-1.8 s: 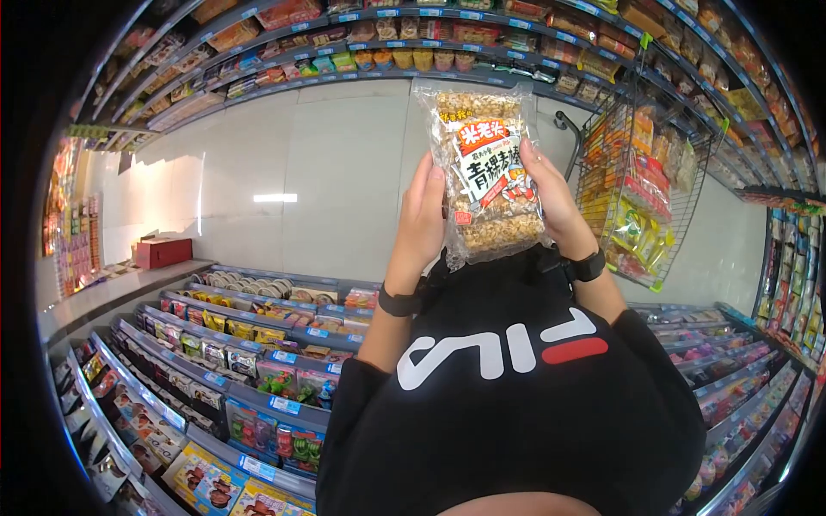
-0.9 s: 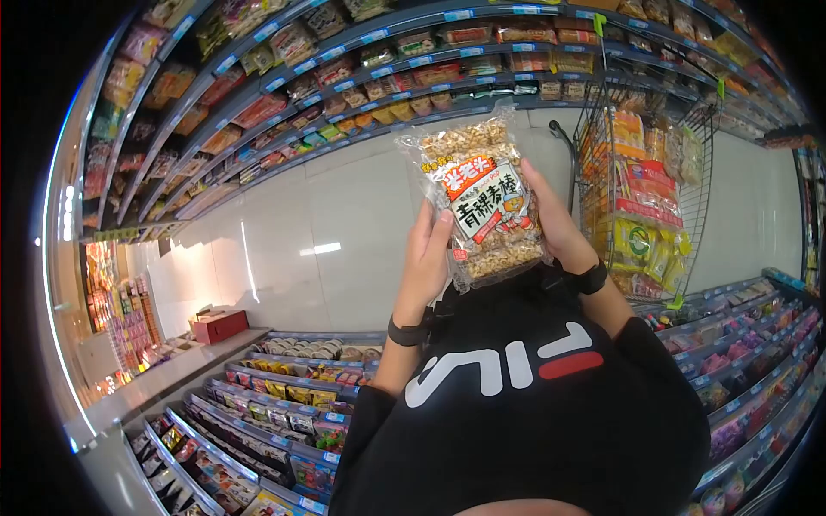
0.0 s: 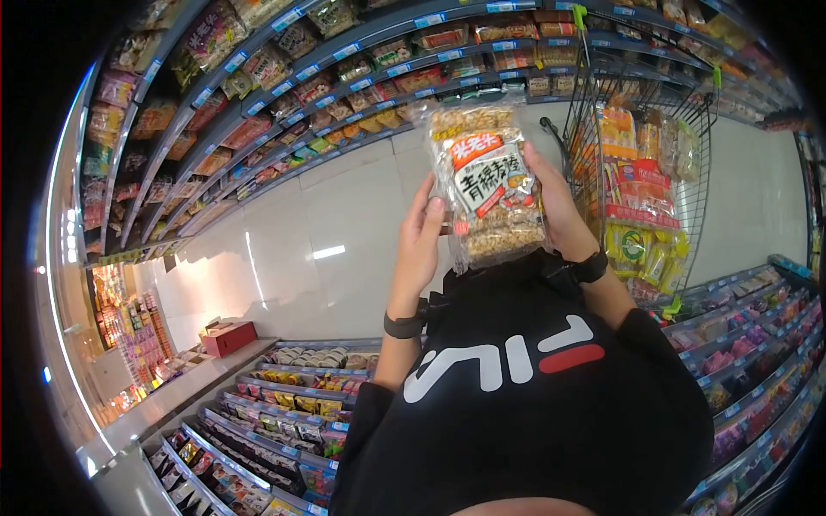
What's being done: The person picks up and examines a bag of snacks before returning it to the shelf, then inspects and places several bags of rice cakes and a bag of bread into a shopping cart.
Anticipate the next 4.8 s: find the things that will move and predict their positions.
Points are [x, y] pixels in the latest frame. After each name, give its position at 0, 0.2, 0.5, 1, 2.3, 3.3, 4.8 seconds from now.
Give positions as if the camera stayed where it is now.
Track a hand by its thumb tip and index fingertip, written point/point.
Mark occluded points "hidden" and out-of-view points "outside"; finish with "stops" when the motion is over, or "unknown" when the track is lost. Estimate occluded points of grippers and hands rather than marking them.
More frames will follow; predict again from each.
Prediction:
orange-label bag of wheat bars: [487, 182] [509, 158] [516, 132] [520, 103] [499, 88] [464, 97] [405, 26]
left hand: [438, 198]/[438, 177] [457, 188]/[453, 160] [489, 175]/[464, 133] [489, 136]/[464, 109] [464, 110]/[467, 94] [453, 128]/[437, 98] [398, 32]/[385, 36]
right hand: [528, 146]/[501, 147] [554, 126]/[522, 129] [574, 99]/[538, 98] [557, 108]/[558, 90] [536, 81]/[529, 58] [503, 131]/[492, 98] [429, 33]/[440, 27]

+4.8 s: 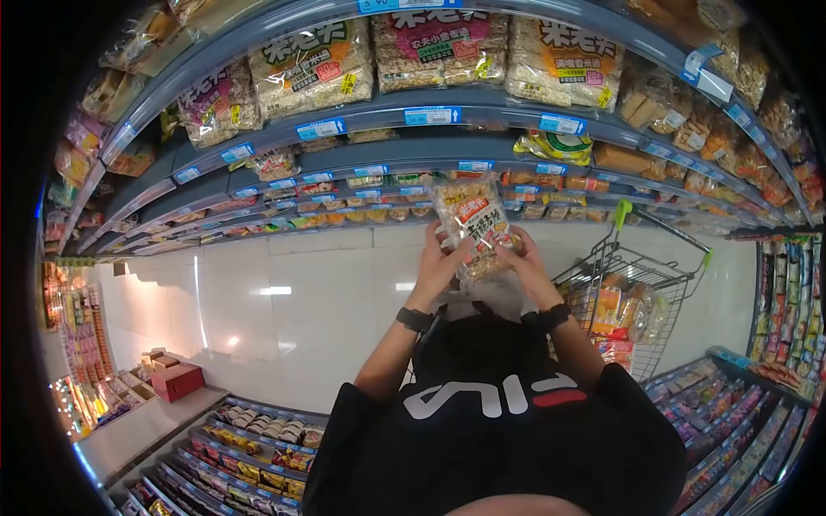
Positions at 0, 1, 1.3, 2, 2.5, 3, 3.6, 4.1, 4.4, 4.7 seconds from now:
orange-label bag of wheat bars: [475, 227] [484, 152] [487, 131] stops
green-label bag of rice bars: [656, 313] [656, 313] [656, 313] [656, 313] [656, 313] [656, 313] [649, 317] [649, 350] [660, 382] [638, 422]
left hand: [470, 242]/[445, 222] [472, 144]/[468, 144] [437, 182]/[444, 169] [452, 274]/[464, 267] [553, 367]/[561, 362] [648, 359]/[652, 345] [648, 336]/[634, 334] [647, 352]/[645, 357] [649, 402]/[651, 389] [618, 451]/[626, 428]
right hand: [499, 249]/[506, 229] [499, 151]/[502, 146] [507, 230]/[515, 221] [396, 415]/[394, 409] [497, 489]/[496, 484] [558, 445]/[555, 442] [531, 455]/[526, 460] [595, 456]/[596, 454] [656, 445]/[662, 427] [648, 456]/[652, 429]

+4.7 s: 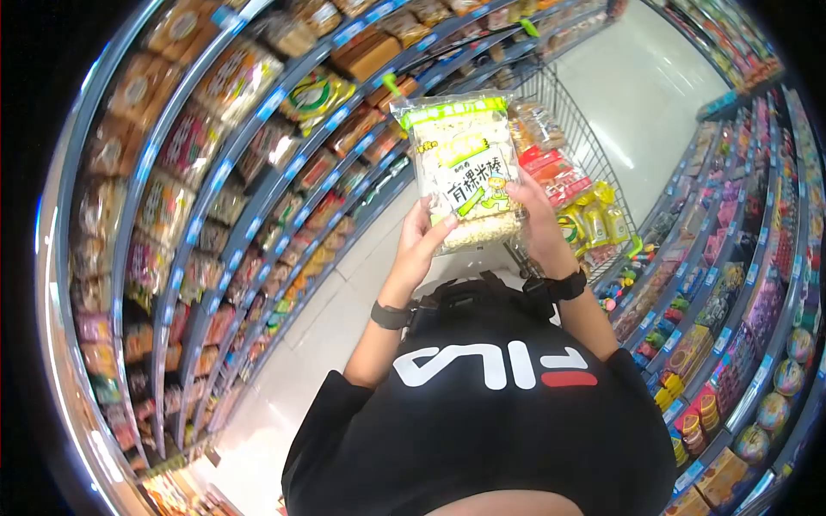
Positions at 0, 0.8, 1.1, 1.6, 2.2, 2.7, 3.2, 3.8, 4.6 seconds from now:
green-label bag of rice bars: [463, 173] [349, 329] [350, 355] [329, 438] [345, 438] [343, 431] [356, 432] [329, 396] [255, 385]
left hand: [451, 216]/[449, 190] [317, 369]/[341, 350] [337, 401]/[325, 378] [379, 453]/[364, 434] [370, 470]/[352, 430] [348, 461]/[327, 441] [351, 457]/[329, 436] [337, 424]/[312, 418] [269, 419]/[262, 390]
right hand: [512, 187]/[494, 162] [384, 335]/[382, 311] [378, 383]/[377, 336] [392, 471]/[366, 463] [374, 469]/[347, 430] [370, 446]/[352, 416] [374, 441]/[356, 414] [337, 407]/[330, 381] [257, 383]/[256, 366]

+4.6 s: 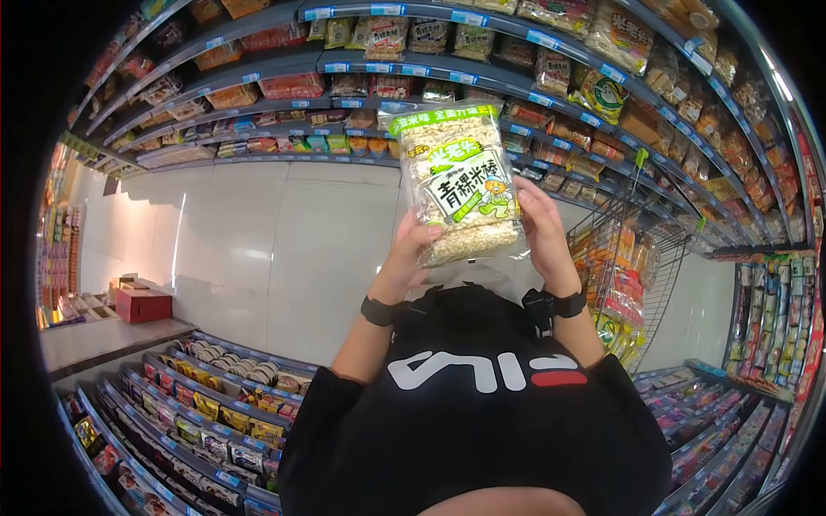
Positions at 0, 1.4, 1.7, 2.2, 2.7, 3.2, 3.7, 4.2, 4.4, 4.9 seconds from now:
green-label bag of rice bars: [457, 182] [491, 63] [479, 57] [480, 54] stops
left hand: [437, 229]/[444, 193] [477, 70]/[470, 58] [469, 55]/[459, 54] [452, 62]/[450, 63] [445, 109]/[447, 102] [501, 183]/[513, 179] [572, 237]/[579, 237] [605, 244]/[607, 241] [604, 244]/[606, 239] [614, 288]/[615, 277]
right hand: [519, 194]/[504, 177] [497, 80]/[499, 78] [493, 52]/[498, 54] [485, 54]/[488, 53] [506, 167]/[513, 169] [483, 318]/[482, 318] [463, 347]/[458, 345] [547, 369]/[541, 369] [586, 377]/[582, 378] [595, 371]/[591, 369]

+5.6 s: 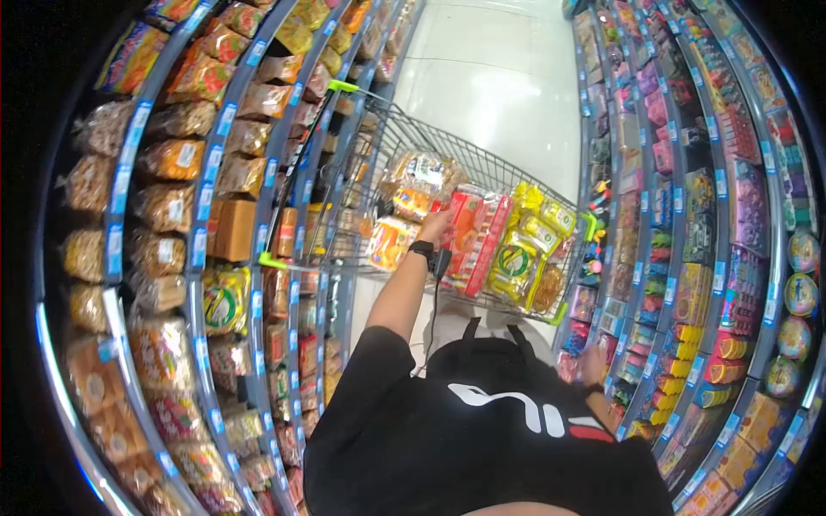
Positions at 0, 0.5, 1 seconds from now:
dark-label bag of brown grain bars: [423, 173] [426, 172] [444, 273]
left hand: [454, 208]/[452, 213] [448, 187]/[453, 191] [436, 309]/[438, 312]
right hand: [593, 341]/[589, 347] [564, 396]/[561, 397] [567, 317]/[562, 311]

